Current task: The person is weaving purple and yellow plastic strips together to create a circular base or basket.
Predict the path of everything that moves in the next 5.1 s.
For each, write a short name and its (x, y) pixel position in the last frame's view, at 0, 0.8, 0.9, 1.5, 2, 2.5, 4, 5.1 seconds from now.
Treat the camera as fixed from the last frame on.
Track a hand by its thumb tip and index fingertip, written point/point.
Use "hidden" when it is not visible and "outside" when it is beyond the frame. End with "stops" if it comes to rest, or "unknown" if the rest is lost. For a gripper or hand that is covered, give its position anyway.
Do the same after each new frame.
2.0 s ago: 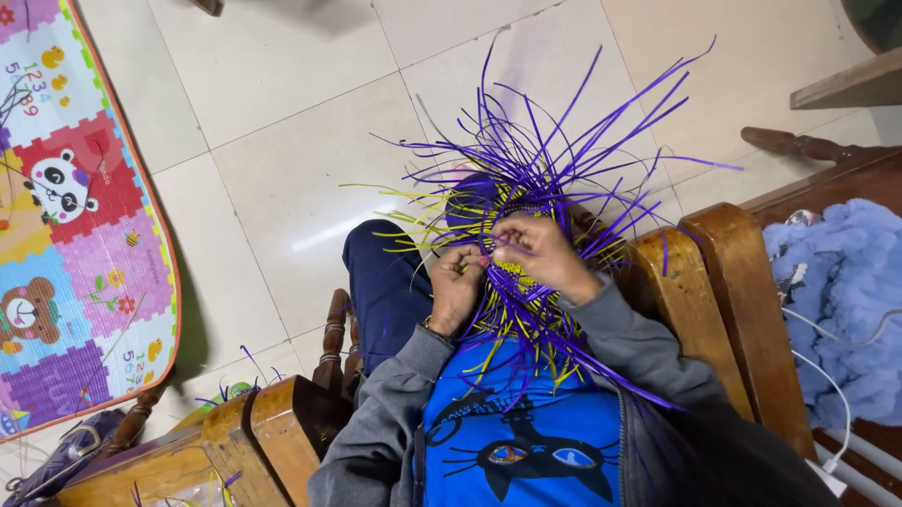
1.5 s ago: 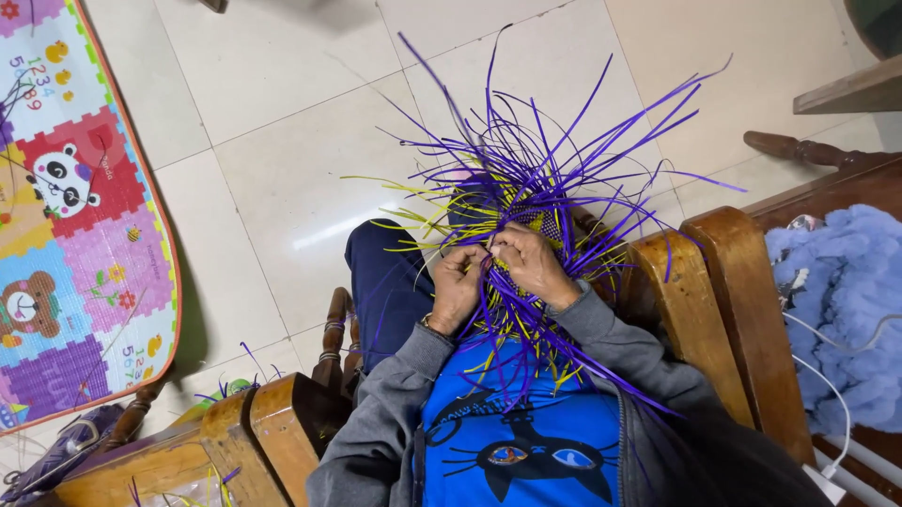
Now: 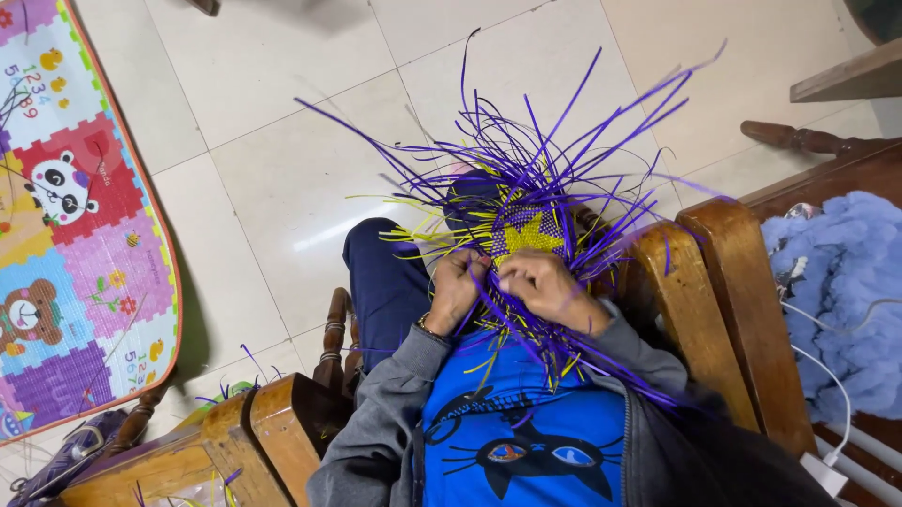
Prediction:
left hand: (485, 260)/(485, 271) (492, 263)/(489, 262) (488, 263)/(490, 255) (487, 261)/(494, 261) (491, 252)/(497, 256) (485, 255)/(489, 261) stops
right hand: (503, 283)/(497, 285) (502, 259)/(496, 266) (500, 266)/(494, 277) (487, 263)/(483, 254) (500, 275)/(492, 277) (485, 258)/(486, 258) (467, 300)/(485, 302) (493, 253)/(483, 248)

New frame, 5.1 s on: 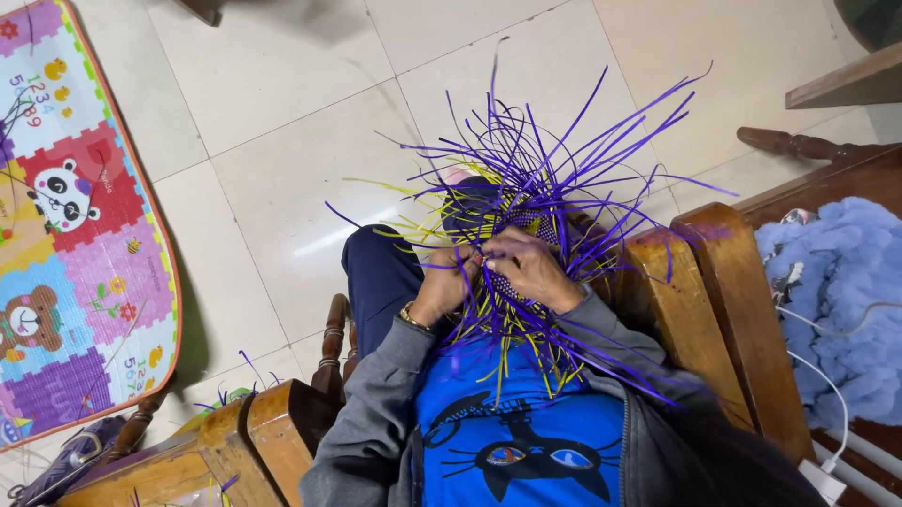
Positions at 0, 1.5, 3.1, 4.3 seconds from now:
left hand: (481, 256)/(481, 266) (490, 263)/(487, 266) (450, 263)/(462, 276) (509, 248)/(510, 248)
right hand: (492, 257)/(482, 253) (490, 253)/(483, 252) (437, 339)/(437, 319) (450, 354)/(406, 320)

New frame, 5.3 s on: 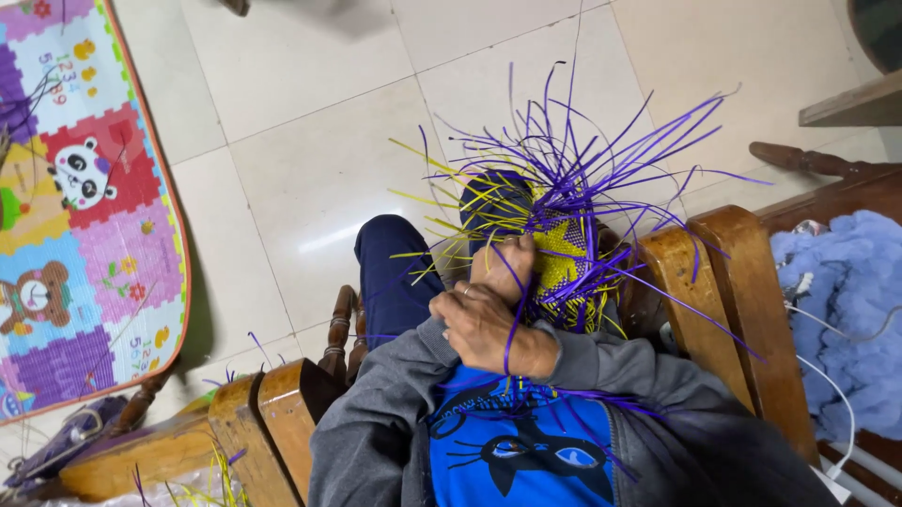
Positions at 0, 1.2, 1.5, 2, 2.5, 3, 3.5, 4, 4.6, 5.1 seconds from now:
purple and yellow woven basket base: (554, 253) (542, 248) (538, 253) (538, 256) (539, 254) (538, 254) (539, 252) (541, 250) (536, 254) (533, 252)
left hand: (523, 250)/(523, 248) (513, 263)/(513, 261) (518, 260)/(516, 253) (522, 250)/(514, 249) (505, 254)/(510, 252) (502, 251)/(499, 237) (491, 244)/(495, 246) (499, 254)/(493, 261) (484, 257)/(487, 256) (402, 288)/(396, 294)
right hand: (440, 333)/(436, 315) (508, 283)/(511, 287) (510, 266)/(505, 247) (513, 264)/(507, 244) (513, 259)/(502, 244) (516, 253)/(504, 244) (503, 265)/(493, 268) (480, 324)/(473, 311) (499, 250)/(487, 244) (500, 252)/(486, 248)

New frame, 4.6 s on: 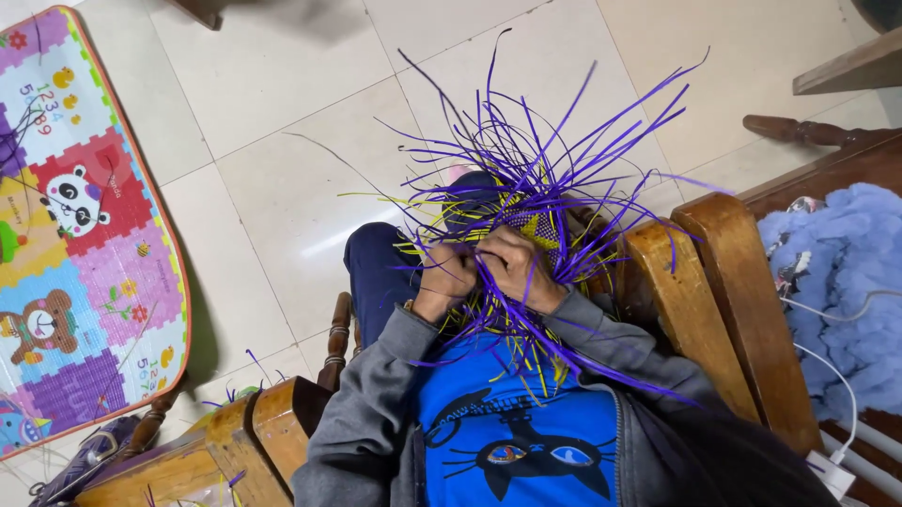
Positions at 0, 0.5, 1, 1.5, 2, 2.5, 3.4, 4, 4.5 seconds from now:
left hand: (473, 258)/(477, 257) (393, 295)/(388, 302) (472, 258)/(475, 257) (466, 251)/(472, 251) (472, 270)/(476, 266) (476, 256)/(467, 256) (480, 263)/(481, 266) (477, 262)/(481, 268) (473, 263)/(474, 272)
right hand: (486, 252)/(473, 246) (488, 253)/(473, 251) (482, 260)/(481, 260) (483, 249)/(477, 242) (475, 259)/(473, 242) (484, 251)/(476, 243) (482, 251)/(477, 250) (487, 268)/(490, 273) (481, 277)/(476, 278)

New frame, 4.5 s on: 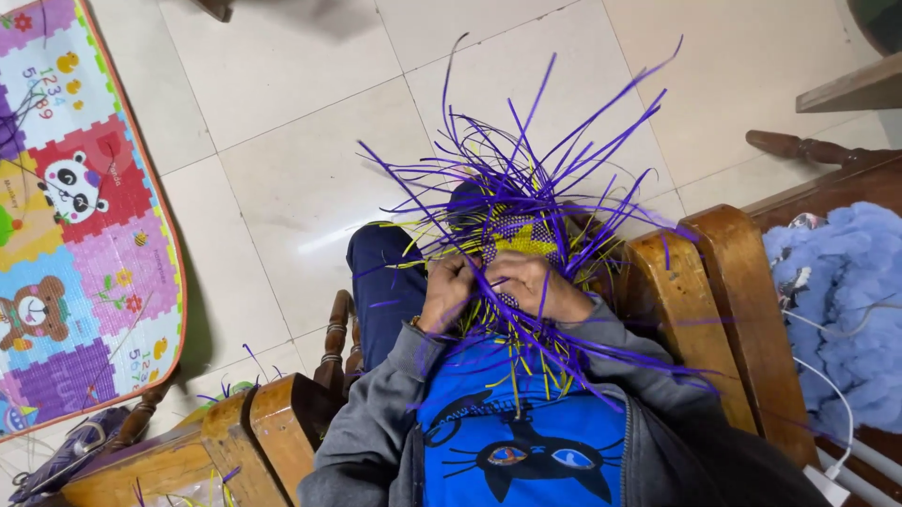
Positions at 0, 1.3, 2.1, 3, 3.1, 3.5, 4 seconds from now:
left hand: (478, 265)/(479, 274) (482, 268)/(485, 272) (493, 269)/(490, 274) (489, 258)/(490, 251) (488, 256)/(483, 250) (485, 259)/(482, 251) (483, 257)/(484, 264)
right hand: (488, 280)/(482, 281) (741, 396)/(606, 456) (503, 313)/(508, 320) (492, 257)/(486, 248) (497, 252)/(495, 251) (482, 304)/(484, 279) (490, 285)/(495, 249)

